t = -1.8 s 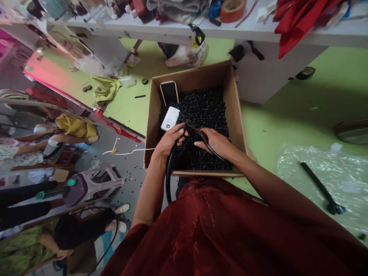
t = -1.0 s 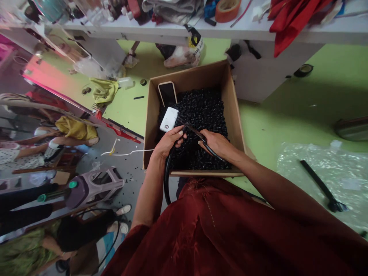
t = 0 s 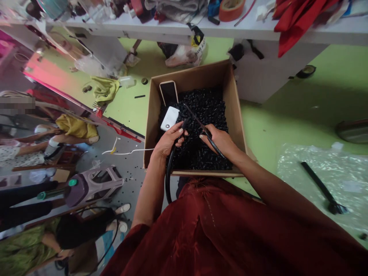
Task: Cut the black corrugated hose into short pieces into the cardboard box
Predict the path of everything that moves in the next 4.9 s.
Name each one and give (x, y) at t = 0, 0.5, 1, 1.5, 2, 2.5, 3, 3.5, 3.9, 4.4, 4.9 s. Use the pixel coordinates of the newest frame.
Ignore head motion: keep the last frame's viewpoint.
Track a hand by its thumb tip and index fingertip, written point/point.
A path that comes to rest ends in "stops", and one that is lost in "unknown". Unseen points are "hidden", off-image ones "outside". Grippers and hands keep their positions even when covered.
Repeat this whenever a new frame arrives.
large black-handled scissors: (205, 130) (202, 132) (202, 135) (203, 136) (203, 138) (201, 138) (205, 131) (204, 132) (203, 133) stops
left hand: (185, 130)/(186, 123) (183, 128)/(182, 125) (185, 129)/(186, 124) (186, 130)/(188, 126) (187, 131)/(188, 130) (187, 133)/(187, 134) (184, 130)/(186, 126) (183, 128)/(185, 125) (184, 130)/(186, 123) (186, 131)/(188, 125) (185, 131)/(189, 125)
right hand: (201, 137)/(203, 130) (197, 141)/(200, 131) (195, 143)/(198, 133) (198, 141)/(200, 136) (203, 143)/(203, 139) (203, 143)/(204, 140) (202, 137)/(203, 132) (198, 140)/(201, 130) (197, 141)/(200, 132) (197, 144)/(200, 134) (196, 147)/(197, 134)

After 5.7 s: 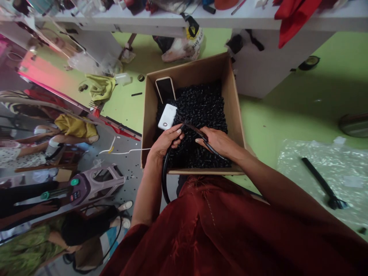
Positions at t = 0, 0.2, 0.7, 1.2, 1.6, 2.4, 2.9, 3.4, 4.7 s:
left hand: (183, 131)/(186, 125) (184, 131)/(187, 127) (184, 132)/(187, 131) (184, 133)/(185, 134) (183, 131)/(183, 130) (181, 128)/(183, 120) (182, 130)/(185, 122) (185, 132)/(188, 126) (182, 130)/(184, 123)
right hand: (198, 141)/(200, 137) (200, 141)/(201, 137) (201, 142)/(201, 138) (202, 142)/(202, 139) (200, 136)/(203, 132) (195, 140)/(199, 128) (194, 142)/(197, 130) (198, 140)/(200, 135) (198, 137)/(200, 129)

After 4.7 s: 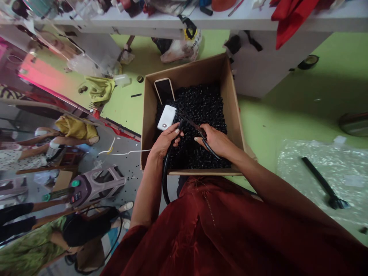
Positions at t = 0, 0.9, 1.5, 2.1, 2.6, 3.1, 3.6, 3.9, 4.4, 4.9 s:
right hand: (197, 138)/(199, 130) (197, 141)/(199, 135) (199, 140)/(203, 136) (196, 137)/(201, 133) (194, 141)/(197, 129) (196, 140)/(199, 136) (197, 141)/(202, 137) (196, 140)/(200, 136) (196, 138)/(201, 132) (194, 142)/(198, 134)

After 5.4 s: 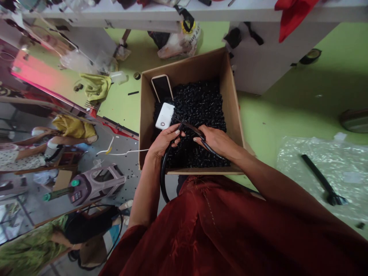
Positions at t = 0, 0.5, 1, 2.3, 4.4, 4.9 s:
black corrugated hose: (163, 167) (163, 168) (164, 169) (182, 155) (147, 184) (165, 185)
large black-handled scissors: (199, 133) (197, 135) (196, 135) (188, 123) (197, 114) (195, 115)
left hand: (182, 132)/(184, 125) (183, 133)/(185, 129) (181, 134)/(183, 131) (165, 103)/(161, 100) unknown
right hand: (196, 140)/(199, 135) (198, 140)/(201, 136) (197, 141)/(201, 136) (179, 140)/(184, 129) (189, 129)/(191, 117) (188, 131)/(191, 119)

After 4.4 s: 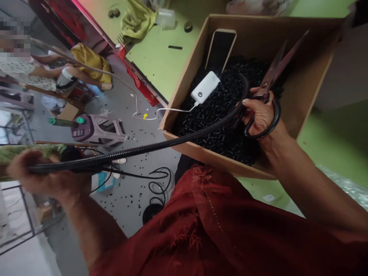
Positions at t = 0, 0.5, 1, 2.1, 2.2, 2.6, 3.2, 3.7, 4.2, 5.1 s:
black corrugated hose: (164, 145) (181, 153) (195, 152) (207, 130) (209, 125) (199, 104) (188, 113) (189, 116) (193, 117) (196, 114)
large black-handled scissors: (267, 88) (264, 88) (270, 85) (239, 103) (234, 102) (262, 74) (253, 85) (249, 96) (249, 93) (246, 95)
right hand: (242, 104)/(254, 90) (239, 106)/(252, 93) (239, 104)/(253, 92) (217, 117)/(228, 102) (214, 116)/(224, 101) (241, 87)/(247, 78) (242, 91)/(241, 94) (233, 100)/(247, 84) (232, 102)/(249, 84) (230, 105)/(244, 89)

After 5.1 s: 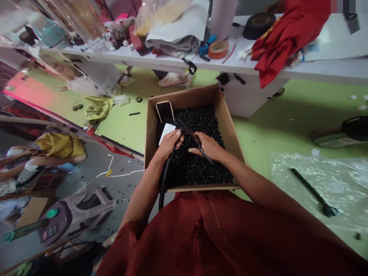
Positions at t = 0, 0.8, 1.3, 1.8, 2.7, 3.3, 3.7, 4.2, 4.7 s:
right hand: (189, 150)/(193, 134) (193, 147)/(193, 140) (198, 147)/(196, 143) (197, 146)/(197, 144) (192, 146)/(195, 135) (189, 147)/(191, 140) (191, 145)/(193, 142) (191, 146)/(195, 144) (191, 145)/(196, 142)

